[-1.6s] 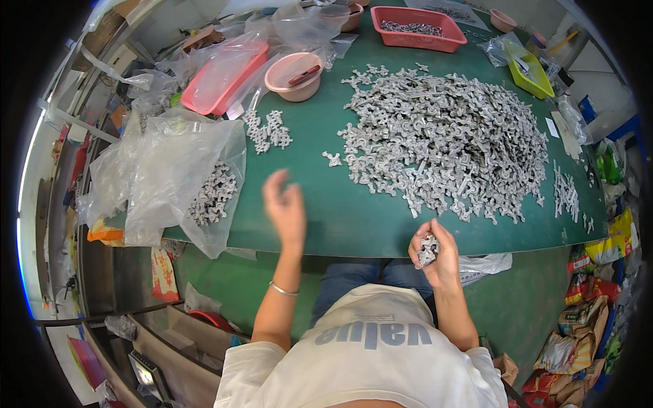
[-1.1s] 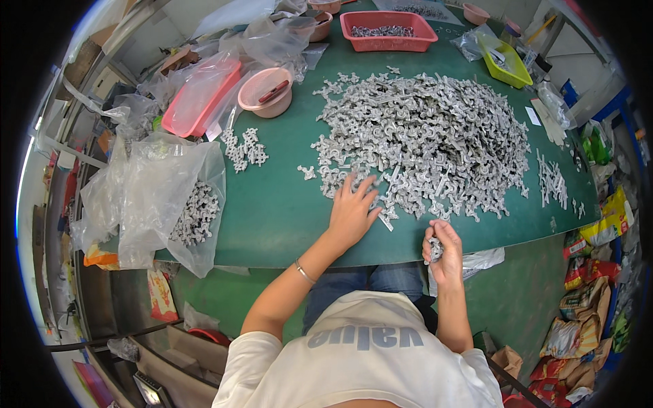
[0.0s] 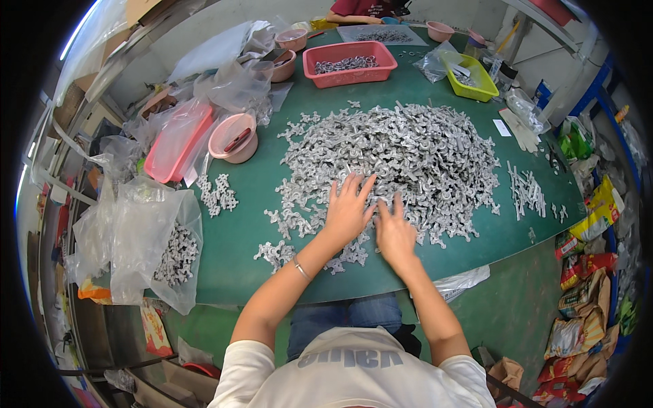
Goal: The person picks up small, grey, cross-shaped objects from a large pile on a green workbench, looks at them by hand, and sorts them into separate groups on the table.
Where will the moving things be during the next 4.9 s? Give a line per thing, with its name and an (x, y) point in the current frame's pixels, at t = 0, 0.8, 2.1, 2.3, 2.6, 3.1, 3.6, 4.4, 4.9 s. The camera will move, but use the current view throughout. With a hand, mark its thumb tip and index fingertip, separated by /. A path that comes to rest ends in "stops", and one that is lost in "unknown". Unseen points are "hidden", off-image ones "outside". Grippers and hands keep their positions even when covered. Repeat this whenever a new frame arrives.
loose batch of grey metal parts: (342, 230) (316, 244) (306, 249) stops
grey cross-shaped metal part: hidden hidden (344, 301) (344, 303) (344, 304) (349, 308) (349, 308) (355, 309) (357, 309)
left hand: (373, 206)/(372, 177) (305, 243)/(310, 231) (323, 304)/(331, 305) (323, 305)/(331, 308) (323, 308)/(332, 310) (334, 317)/(337, 311) (337, 316)/(330, 304) (346, 316)/(342, 302) (341, 317)/(335, 310)
right hand: (382, 218)/(385, 199) (332, 254)/(332, 249) (357, 296)/(354, 302) (359, 295)/(356, 303) (360, 295)/(356, 305) (362, 297)/(347, 291) (364, 302)/(348, 292) (364, 302)/(356, 292) (374, 296)/(358, 292)

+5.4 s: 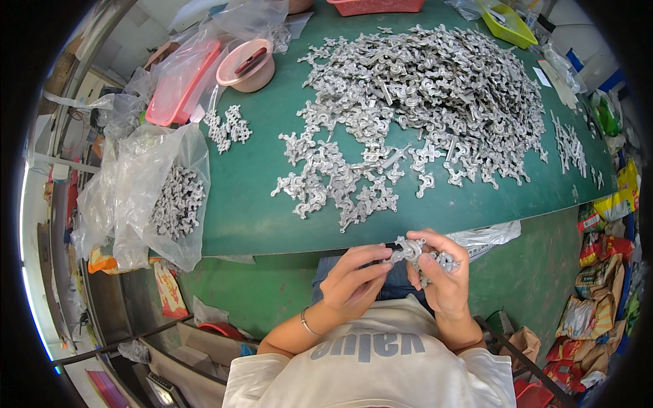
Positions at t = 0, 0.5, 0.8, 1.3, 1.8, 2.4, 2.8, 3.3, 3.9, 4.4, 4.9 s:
handful of grey metal parts: (442, 263) (443, 263) (439, 259) (467, 237) (467, 240) (468, 251) (471, 254) stops
grey cross-shaped metal part: (408, 250) (408, 250) (427, 242) hidden hidden hidden hidden hidden hidden hidden hidden
grey cross-shaped metal part: (425, 183) (425, 183) (425, 183) (422, 181) (442, 221) (443, 236) (445, 241) (446, 246) stops
right hand: (419, 258)/(408, 237) (418, 258)/(408, 237) (443, 238)/(429, 222) (483, 218)/(473, 207) (449, 232)/(446, 208) (451, 245)/(446, 225) (453, 249)/(447, 229) (454, 251)/(449, 235) (458, 249)/(449, 232) (460, 249)/(452, 232) (460, 248)/(454, 244)

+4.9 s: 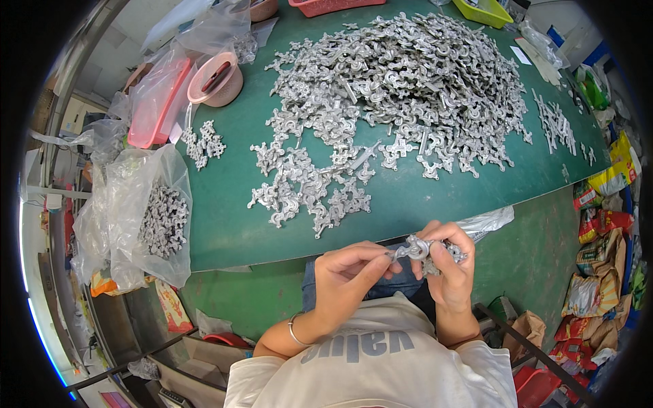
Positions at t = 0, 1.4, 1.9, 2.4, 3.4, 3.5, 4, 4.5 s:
handful of grey metal parts: (447, 255) (402, 222) (399, 220) (389, 205) (403, 241) (404, 243) (406, 249) (408, 254)
grey cross-shaped metal part: hidden hidden hidden hidden (359, 242) (359, 242) (362, 248) (365, 254)
left hand: (383, 261)/(393, 255) (342, 221)/(334, 198) (224, 218)/(207, 210) (214, 227)/(202, 220) (340, 250)/(333, 234) (340, 251)/(334, 234) (344, 259)/(332, 240) (345, 265)/(339, 251)
right hand: (433, 247)/(425, 244) (386, 221)/(388, 207) (382, 222)/(388, 205) (381, 200)/(384, 196) (375, 240)/(368, 239) (375, 240)/(368, 240) (378, 243)/(370, 242) (379, 247)/(373, 246)

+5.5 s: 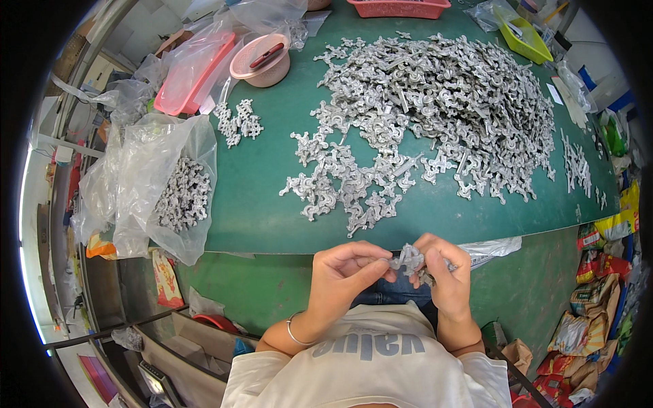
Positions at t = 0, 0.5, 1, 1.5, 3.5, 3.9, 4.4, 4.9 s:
handful of grey metal parts: (437, 271) (459, 266) (474, 266) (474, 268) (434, 248) (441, 250) (447, 251) (449, 249)
grey cross-shaped metal part: (409, 259) (424, 265) (446, 273) (441, 274) hidden hidden hidden hidden
grey cross-shaped metal part: hidden hidden hidden hidden (406, 229) (409, 236) (417, 252) (416, 249)
left hand: (381, 263)/(388, 254) (404, 289)/(407, 273) (427, 304)/(432, 288) (423, 304)/(426, 284) (402, 258)/(395, 215) (399, 263)/(397, 223) (395, 266)/(404, 230) (392, 260)/(407, 246)
right hand: (426, 251)/(414, 264) (437, 251)/(426, 252) (457, 256)/(435, 255) (456, 256)/(433, 255) (423, 224)/(417, 233) (423, 239)/(418, 230) (430, 242)/(426, 237) (430, 235)/(428, 245)

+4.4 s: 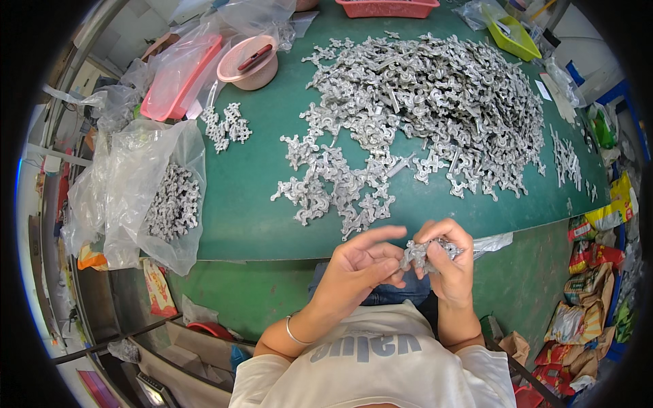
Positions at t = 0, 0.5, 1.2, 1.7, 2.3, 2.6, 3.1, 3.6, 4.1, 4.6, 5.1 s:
handful of grey metal parts: (445, 251) (446, 249) (449, 248) (451, 249) (454, 251) (448, 249) (443, 253) (435, 250) (439, 239) (435, 243) (435, 252)
grey cross-shaped metal part: hidden hidden hidden hidden hidden hidden hidden hidden hidden (384, 202) (389, 219)
left hand: (394, 269)/(400, 232) (390, 263)/(404, 247) (390, 266)/(409, 257) (390, 264)/(412, 257) (391, 263)/(415, 258) (397, 262)/(409, 259) (389, 253)/(408, 263) (394, 250)/(410, 257) (368, 173)/(363, 161) (373, 210)/(374, 201) (377, 234)/(379, 220)
right hand: (427, 243)/(423, 239) (427, 235)/(425, 246) (433, 234)/(431, 247) (440, 236)/(438, 251) (441, 238)/(425, 246) (432, 232)/(429, 245) (434, 234)/(423, 237) (428, 233)/(418, 232) (450, 215)/(443, 217) (451, 217)/(436, 218) (455, 228)/(433, 226)

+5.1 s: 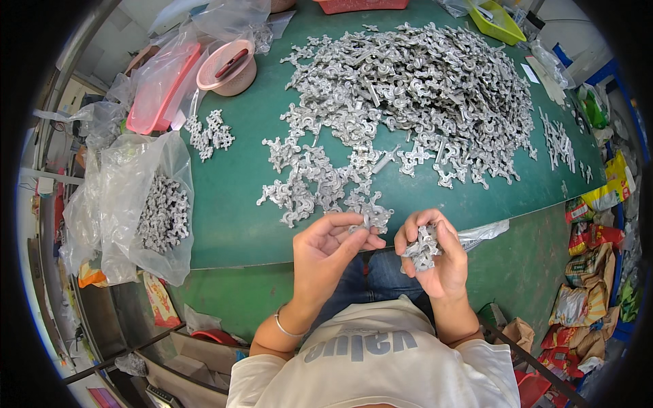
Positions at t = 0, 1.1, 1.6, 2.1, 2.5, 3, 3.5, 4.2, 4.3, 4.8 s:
handful of grey metal parts: (423, 248) (440, 243) (442, 247) (436, 243) (423, 220) (460, 269) hidden hidden hidden hidden
grey cross-shaped metal part: (373, 216) (402, 244) (408, 248) (403, 246) hidden hidden hidden hidden hidden hidden
left hand: (362, 233)/(364, 218) (384, 260)/(392, 235) (378, 256)/(394, 257) (373, 256)/(387, 255) (158, 230)/(162, 221) (270, 220)/(273, 209) (305, 231)/(306, 219) (306, 231)/(306, 221) (305, 230)/(305, 220) (315, 226)/(314, 210)
right hand: (443, 221)/(420, 221) (418, 237)/(414, 237) (423, 236)/(422, 248) (418, 231)/(416, 240) (407, 205)/(400, 200) (456, 261)/(452, 269) (458, 205)/(454, 204) (470, 246)/(469, 248) (477, 247)/(479, 252) (481, 242)/(488, 246)

